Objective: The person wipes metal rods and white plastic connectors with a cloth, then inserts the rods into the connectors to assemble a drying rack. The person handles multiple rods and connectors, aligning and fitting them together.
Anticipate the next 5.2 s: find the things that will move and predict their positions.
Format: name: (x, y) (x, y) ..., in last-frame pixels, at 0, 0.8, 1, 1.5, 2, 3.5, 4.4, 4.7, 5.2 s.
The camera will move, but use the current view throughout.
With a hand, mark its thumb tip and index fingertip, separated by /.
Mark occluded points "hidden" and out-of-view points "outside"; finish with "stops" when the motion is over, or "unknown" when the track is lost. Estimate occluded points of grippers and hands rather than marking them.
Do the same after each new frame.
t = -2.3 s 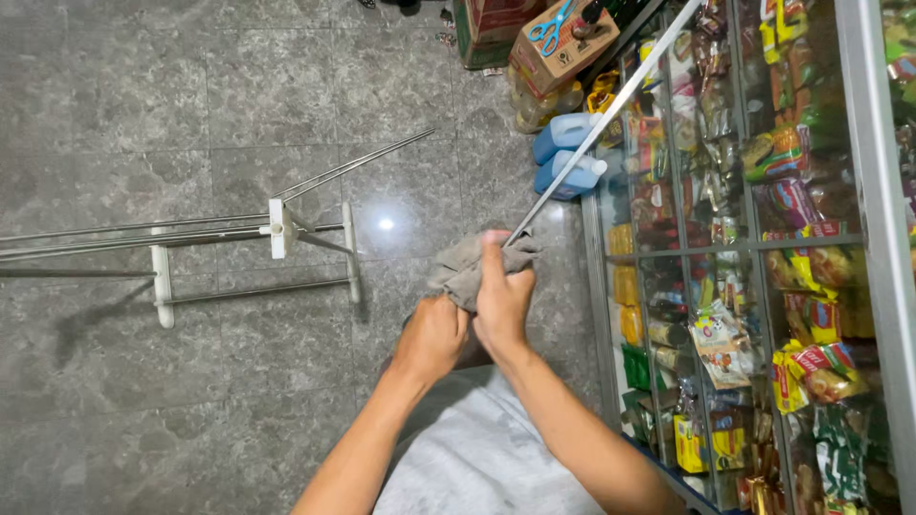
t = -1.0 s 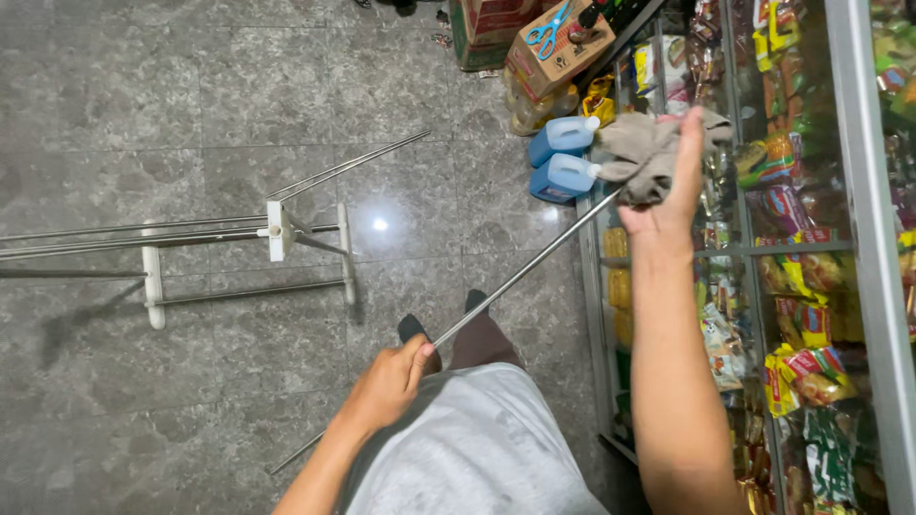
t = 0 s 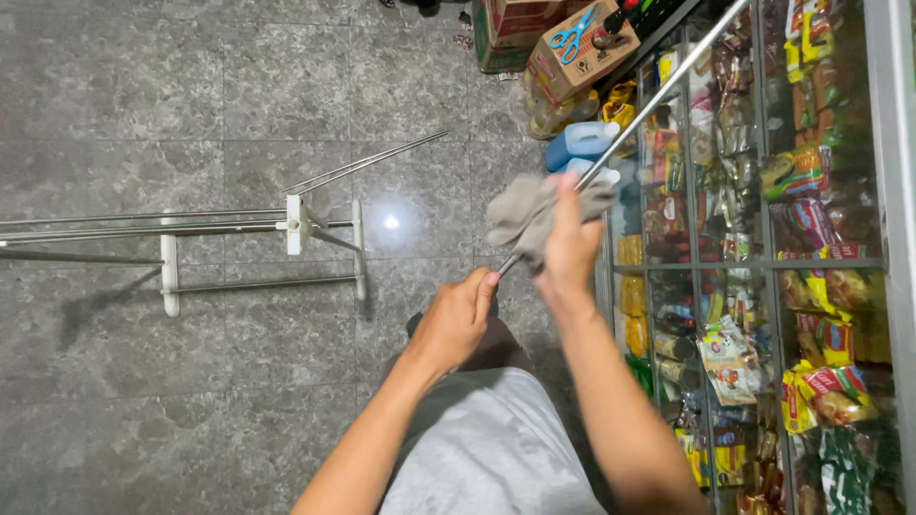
gray cloth: (535, 215) (725, 125) (825, 117) (515, 177) (446, 227) (685, 473) (818, 452) (826, 465) (668, 453)
thin metal rod: (587, 177) (557, 252) (503, 217) (555, 141) (403, 157) outside outside outside outside
left hand: (491, 280)/(483, 296) (459, 316)/(452, 321) (422, 300)/(421, 312) (474, 223)/(491, 238) (367, 86)/(391, 109) (913, 164)/(894, 150) (892, 409)/(902, 343) (875, 401)/(894, 336) (856, 368)/(847, 309)
right hand: (577, 173)/(564, 173) (804, 94)/(756, 97) outside/(897, 54) (544, 126)/(523, 130) (433, 217)/(443, 208) (678, 465)/(695, 454) (833, 428)/(836, 416) (859, 429)/(827, 426) (709, 442)/(689, 428)

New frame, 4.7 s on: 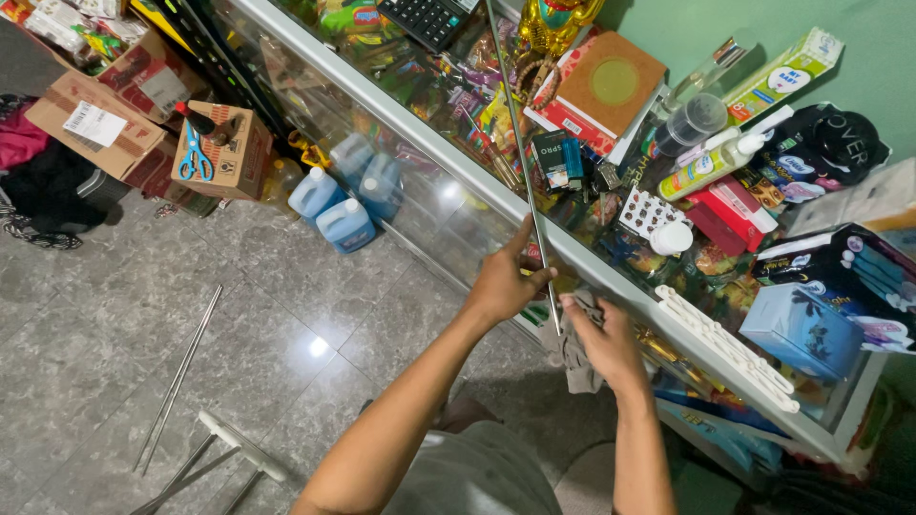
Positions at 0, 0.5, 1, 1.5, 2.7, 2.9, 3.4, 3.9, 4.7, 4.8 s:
gray cloth: (575, 343) (530, 404) (395, 361) (252, 397) hidden hidden (136, 330) outside (86, 385) (75, 263)
thin metal rod: (521, 150) outside stops
thin metal rod: (183, 378) (183, 378) (183, 378) (183, 378) (234, 355) (209, 359) outside outside outside outside
left hand: (553, 272)/(527, 211) (519, 262)/(489, 218) (360, 363)/(355, 347) (207, 425)/(199, 405) (200, 359)/(207, 361) (212, 362)/(216, 365) (74, 359)/(79, 359) outside outside outside
right hand: (566, 299)/(563, 307) (552, 366)/(532, 368) (396, 332)/(376, 339) (237, 375)/(242, 382) (262, 326)/(256, 324) (258, 326)/(252, 322) (117, 324)/(123, 319) outside (57, 336)/(72, 341) (37, 213)/(43, 238)

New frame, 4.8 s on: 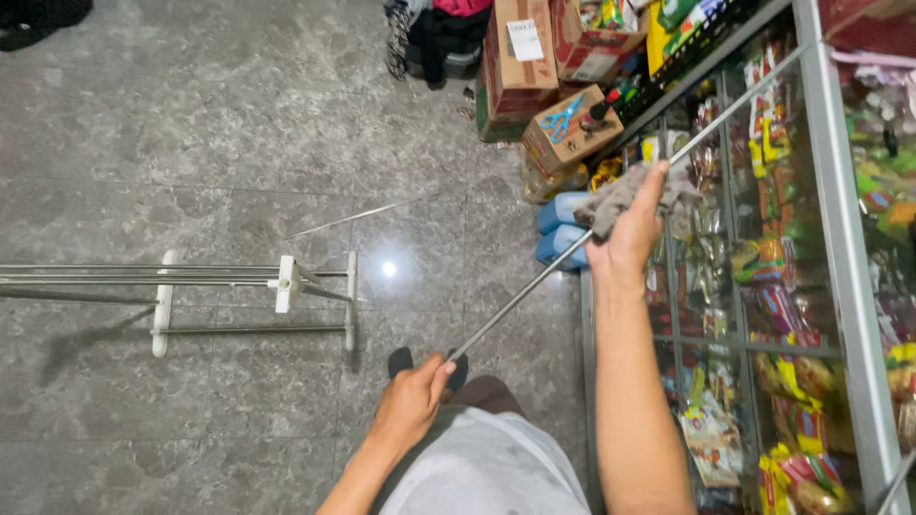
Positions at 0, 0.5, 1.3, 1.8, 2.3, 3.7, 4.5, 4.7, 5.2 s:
gray cloth: (627, 199) (614, 230) (497, 287) (516, 278) (617, 266) (586, 223) (480, 291) (671, 226) (577, 247)
thin metal rod: (623, 203) (501, 319) (516, 273) (523, 275) (487, 255) (590, 232) (580, 230) (558, 287) (586, 252)
left hand: (451, 364)/(443, 374) (465, 350)/(456, 355) (468, 324)/(456, 343) (468, 324)/(455, 343) (418, 257)/(397, 249) (454, 348)/(446, 357) (449, 331)/(440, 342) (369, 377)/(367, 378) (395, 366)/(392, 365)
right hand: (666, 165)/(631, 170) (650, 200)/(618, 212) (535, 251)/(527, 255) (545, 247)/(538, 245) (661, 249)/(639, 243) (638, 201)/(613, 194) (537, 256)/(527, 251) (724, 205)/(689, 199) (621, 226)/(605, 222)

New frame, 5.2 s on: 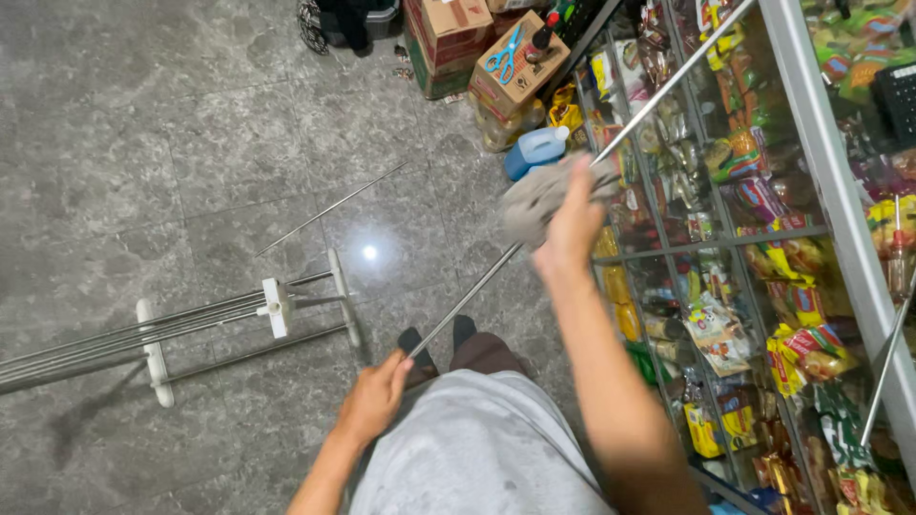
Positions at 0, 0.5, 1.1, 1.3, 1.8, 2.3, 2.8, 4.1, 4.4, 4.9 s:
gray cloth: (550, 199) (681, 143) (535, 224) (502, 281) (597, 460) (750, 494) (771, 457) (734, 474) (672, 451) (561, 357)
thin metal rod: (558, 203) (481, 206) (546, 160) (463, 191) (634, 223) (897, 304) outside (898, 281) (885, 294) (885, 294)
left hand: (406, 365)/(403, 364) (390, 361)/(392, 367) (418, 248)/(450, 242) (482, 225)/(503, 240) (619, 224)/(621, 248) (816, 416)/(813, 387) (832, 415)/(841, 366) (819, 392)/(827, 332) (751, 373)/(772, 333) (517, 332)/(525, 308)
right hand: (588, 165)/(571, 165) (769, 116)/(716, 99) (530, 200)/(523, 197) (494, 271)/(498, 250) (584, 453)/(586, 445) (745, 489)/(755, 471) (771, 449)/(780, 439) (785, 480)/(759, 447) (699, 446)/(686, 434) (592, 327)/(566, 319)

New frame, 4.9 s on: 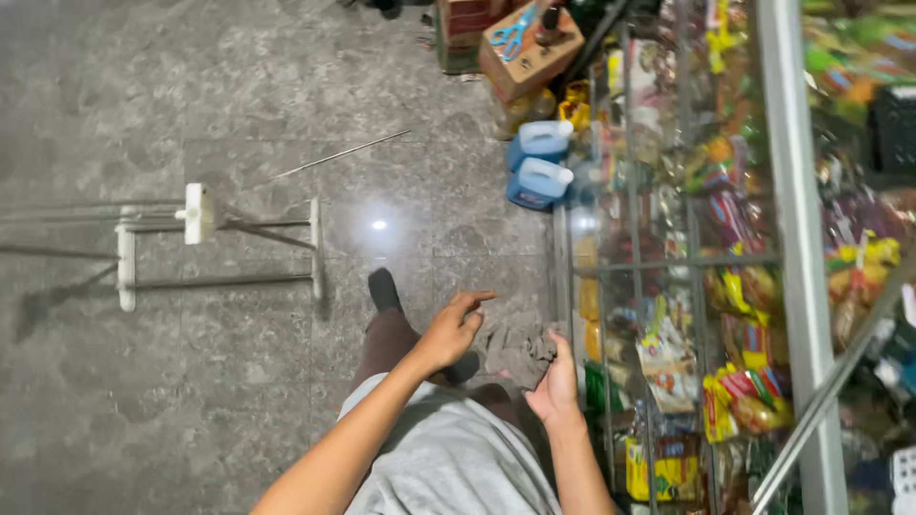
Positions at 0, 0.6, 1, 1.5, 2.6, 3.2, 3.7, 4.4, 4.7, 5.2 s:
gray cloth: (515, 352) (404, 221) (399, 162) (401, 182) (359, 93) (405, 113) (458, 124) (409, 179) (569, 88) (595, 115)
thin metal rod: (341, 154) (341, 154) (341, 154) (328, 139) outside outside outside outside outside (283, 45)
left hand: (477, 317)/(492, 295) (377, 211)/(378, 203) (361, 183)/(363, 178) (372, 178)/(370, 176) (338, 136)/(350, 123) (334, 228)/(339, 246) (326, 262)/(324, 285) (355, 238)/(348, 266) (321, 281)/(317, 302) (319, 293)/(319, 308)
right hand: (552, 330)/(530, 316) (403, 206)/(403, 202) (400, 169)/(398, 154) (401, 183)/(398, 172) (362, 91)/(352, 75) (423, 83)/(405, 98) (482, 95)/(459, 116) (425, 154)/(427, 150) (619, 49)/(575, 76) (650, 79)/(617, 86)

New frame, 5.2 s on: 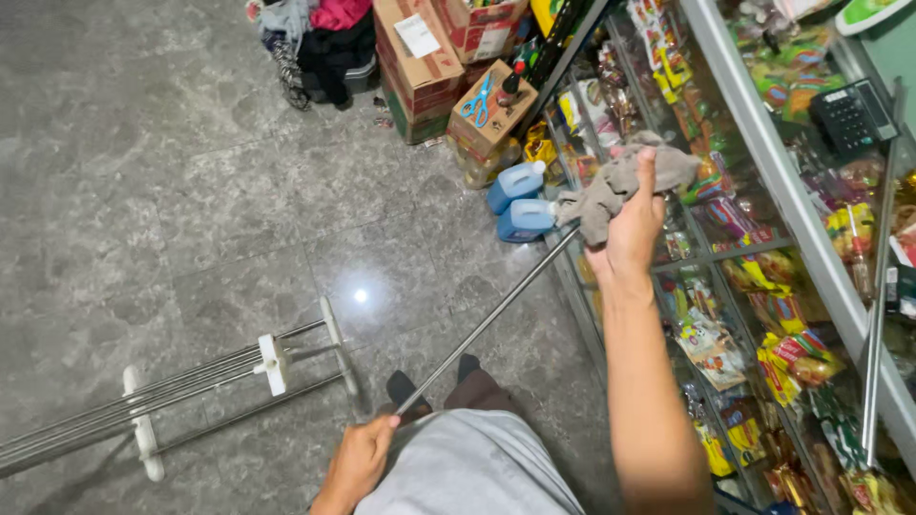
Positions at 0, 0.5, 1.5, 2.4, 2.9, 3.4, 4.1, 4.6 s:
gray cloth: (621, 186) (647, 158) (537, 233) (564, 180) (488, 231) (431, 382) (465, 373) (442, 375)
thin metal rod: (508, 300) (508, 290) (507, 277) (547, 219) (500, 200) (392, 210) (381, 226) (333, 225)
left hand: (395, 403)/(394, 415) (405, 386)/(401, 401) (433, 364)/(420, 395) (456, 334)/(457, 360) (384, 257)/(418, 249) (381, 179)/(399, 191) (366, 231)/(391, 275) (322, 230)/(352, 267)
right hand: (665, 150)/(633, 158) (706, 135)/(655, 148) (555, 215)/(552, 202) (593, 144)/(550, 154) (495, 200)/(476, 210) (420, 367)/(417, 362) (420, 352)/(420, 363) (433, 344)/(406, 363)

